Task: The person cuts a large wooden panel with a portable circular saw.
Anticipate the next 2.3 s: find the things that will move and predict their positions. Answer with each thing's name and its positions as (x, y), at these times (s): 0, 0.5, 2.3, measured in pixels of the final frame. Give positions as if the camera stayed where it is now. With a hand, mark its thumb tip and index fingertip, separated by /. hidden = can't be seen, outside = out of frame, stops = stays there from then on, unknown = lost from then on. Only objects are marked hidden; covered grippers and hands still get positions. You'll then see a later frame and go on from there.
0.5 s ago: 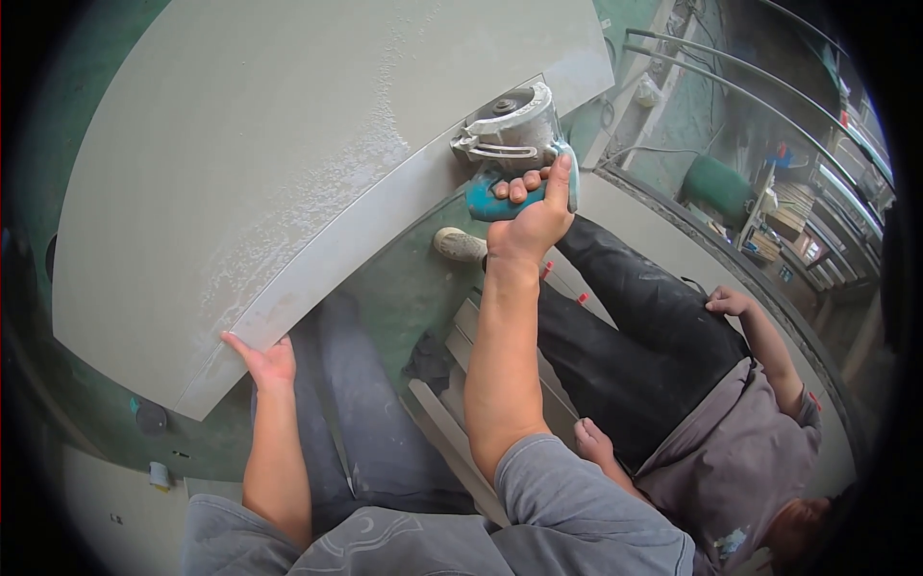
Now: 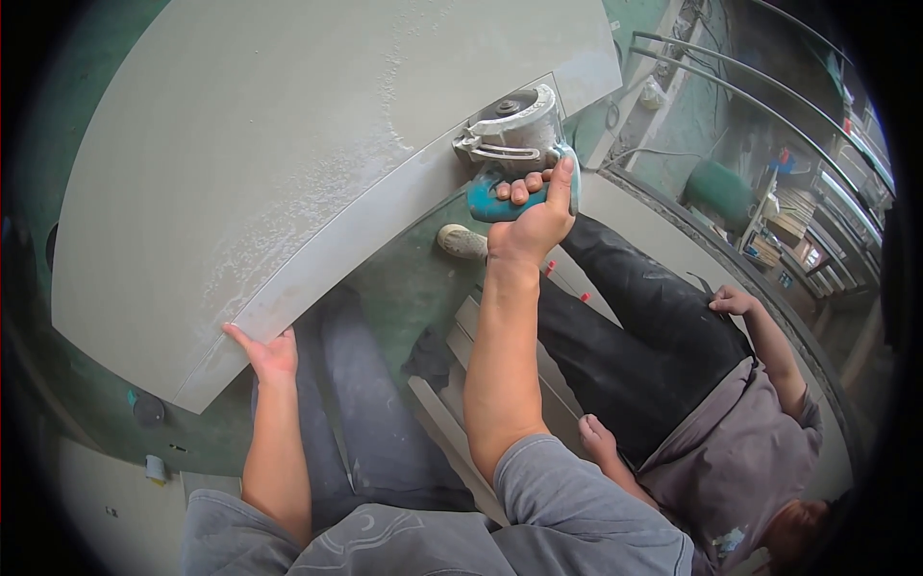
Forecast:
portable circular saw with teal handle: (516, 148) (498, 159) (409, 216)
left hand: (222, 325)/(245, 306) (219, 327)/(241, 309) (204, 341)/(227, 323)
right hand: (574, 164)/(549, 175) (557, 175)/(531, 186) (468, 234)/(444, 245)

